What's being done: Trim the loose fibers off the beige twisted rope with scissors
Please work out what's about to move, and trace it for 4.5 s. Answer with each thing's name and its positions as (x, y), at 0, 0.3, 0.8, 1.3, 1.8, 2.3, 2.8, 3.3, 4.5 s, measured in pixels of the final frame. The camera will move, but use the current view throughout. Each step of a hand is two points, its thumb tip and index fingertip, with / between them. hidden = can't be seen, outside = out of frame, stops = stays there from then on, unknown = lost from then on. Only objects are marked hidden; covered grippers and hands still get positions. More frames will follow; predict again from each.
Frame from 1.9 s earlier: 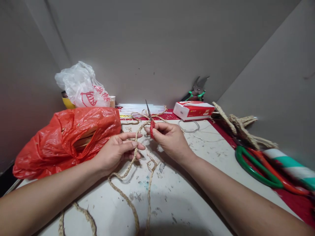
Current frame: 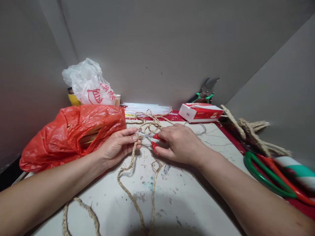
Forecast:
small red-handled scissors: (151, 140) (155, 131) (168, 114) (162, 117) (156, 128) (149, 136) (152, 133) (148, 136) (150, 133)
beige twisted rope: (136, 142) (137, 141) (147, 144) (152, 150) (137, 143) (133, 144) (132, 143) (132, 145) (131, 143)
left hand: (137, 139)/(138, 132) (138, 141)/(140, 132) (145, 154)/(151, 138) (154, 156)/(156, 154) (141, 139)/(142, 134) (139, 137)/(138, 131) (139, 135)/(136, 133) (139, 137)/(134, 134) (137, 136)/(135, 133)
right hand: (156, 146)/(162, 146) (158, 136)/(167, 143) (158, 120)/(160, 126) (153, 127)/(161, 135) (155, 136)/(161, 138) (155, 143)/(160, 137) (157, 140)/(165, 142) (153, 144)/(159, 140) (154, 141)/(163, 143)

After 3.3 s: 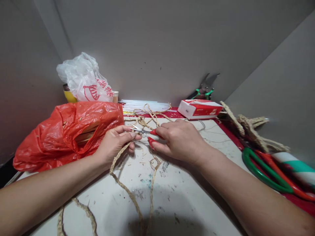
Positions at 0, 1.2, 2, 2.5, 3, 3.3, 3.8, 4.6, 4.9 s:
small red-handled scissors: (146, 134) (149, 130) (160, 117) (171, 107) (175, 104) (170, 107) (161, 114) (166, 112) (167, 114)
beige twisted rope: (129, 143) (128, 141) (135, 139) (139, 138) (144, 140) (145, 142) (141, 136) (145, 141) (149, 147)
left hand: (137, 134)/(132, 131) (135, 133)/(132, 130) (138, 136)/(139, 128) (140, 138)/(147, 137) (144, 143)/(154, 142) (145, 145)/(152, 143) (143, 137)/(147, 137) (147, 145)/(150, 141) (147, 153)/(157, 148)
right hand: (152, 141)/(157, 137) (153, 138)/(161, 141) (152, 124)/(158, 136) (161, 113)/(154, 118) (162, 113)/(154, 114) (160, 115)/(151, 118) (153, 125)/(149, 121) (159, 127)/(152, 119) (162, 126)/(154, 118)

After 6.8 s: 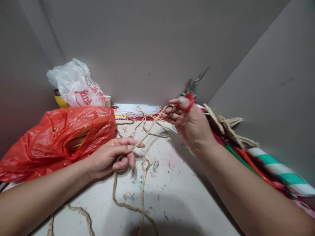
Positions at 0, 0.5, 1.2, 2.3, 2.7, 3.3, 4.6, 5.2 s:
small red-handled scissors: (193, 91) (149, 120) (141, 137) (139, 139) (139, 137) (138, 137) (138, 138) (141, 132)
beige twisted rope: (139, 143) (136, 146) (121, 139) (122, 145) stops
left hand: (134, 149)/(142, 149) (135, 149)/(142, 146) (124, 134)/(126, 130) (126, 137)/(126, 134) (126, 137)/(125, 134) (128, 138)/(126, 135) (126, 138)/(129, 131) (126, 138)/(129, 132)
right hand: (177, 99)/(171, 105) (145, 127)/(147, 132) (146, 145)/(153, 145) (145, 146)/(153, 147) (144, 144)/(152, 147) (144, 143)/(151, 146) (143, 143)/(150, 146) (144, 139)/(151, 144)

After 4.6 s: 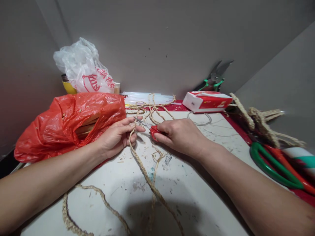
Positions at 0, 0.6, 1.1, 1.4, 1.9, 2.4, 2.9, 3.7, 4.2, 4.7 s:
small red-handled scissors: (149, 128) (153, 122) (167, 106) (159, 107) (188, 87) (219, 79) (195, 86) (182, 94) (172, 94) (177, 99)
beige twisted rope: (131, 134) (132, 133) (135, 127) (136, 124) (140, 127) (153, 136) (154, 148) (153, 137) (157, 152) (147, 132)
left hand: (137, 127)/(140, 119) (137, 127)/(140, 121) (139, 125)/(137, 123) (141, 127)/(139, 126) (145, 132)/(135, 132) (152, 141)/(150, 148) (155, 154)/(160, 157) (151, 142)/(161, 144) (160, 157)/(167, 165) (148, 135)/(155, 140)
right hand: (154, 133)/(161, 137) (156, 129)/(163, 135) (160, 116)/(164, 125) (153, 116)/(146, 116) (176, 95)/(171, 110) (206, 80)/(193, 98) (182, 93)/(183, 103) (171, 102)/(177, 109) (171, 108)/(174, 107) (167, 107)/(169, 113)

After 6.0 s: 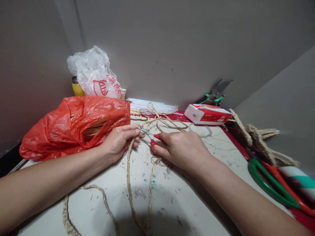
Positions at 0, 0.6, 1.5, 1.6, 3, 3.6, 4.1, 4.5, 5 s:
small red-handled scissors: (150, 136) (151, 134) (151, 134) (152, 134) (151, 133) (167, 118) (170, 117) (166, 120) (164, 123)
beige twisted rope: (132, 141) (133, 141) (132, 141) (132, 142) (129, 140) (143, 137) (150, 134) (152, 141) (149, 139)
left hand: (141, 133)/(141, 129) (140, 133)/(140, 128) (140, 133)/(140, 129) (141, 134)/(140, 129) (141, 133)/(137, 129) (146, 143)/(149, 139) (151, 136)/(159, 142) (156, 145)/(157, 152) (152, 139)/(153, 144)
right hand: (155, 144)/(163, 144) (156, 143)/(165, 143) (157, 141)/(163, 144) (157, 141)/(163, 144) (157, 141)/(164, 142) (156, 128)/(159, 139) (159, 126)/(162, 135) (153, 130)/(157, 137) (155, 133)/(160, 141)

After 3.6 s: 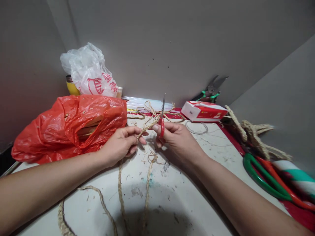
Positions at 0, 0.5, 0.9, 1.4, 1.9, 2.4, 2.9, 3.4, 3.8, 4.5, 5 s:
small red-handled scissors: (162, 116) (165, 115) (162, 118) (160, 121) (151, 135) (149, 134) (150, 133) (148, 134) (148, 133) (150, 131) (157, 124)
beige twisted rope: (139, 136) (146, 132) (148, 139) (145, 137) (133, 138) (133, 139) (134, 139) (133, 142) (133, 142) (133, 140) (133, 138)
left hand: (142, 142)/(145, 137) (147, 134)/(155, 140) (153, 143)/(154, 150) (148, 137)/(149, 142) (139, 129)/(140, 129) (141, 130)/(140, 130) (141, 131)/(141, 131) (142, 133)/(142, 134) (141, 133)/(141, 134) (141, 131)/(140, 130) (138, 136)/(139, 130)
right hand: (152, 126)/(156, 137) (154, 124)/(158, 133) (149, 128)/(153, 135) (151, 131)/(156, 140) (157, 142)/(163, 137) (155, 142)/(163, 140) (154, 140)/(163, 142) (153, 142)/(162, 141) (153, 141)/(161, 143) (155, 139)/(163, 144) (157, 133)/(165, 141)

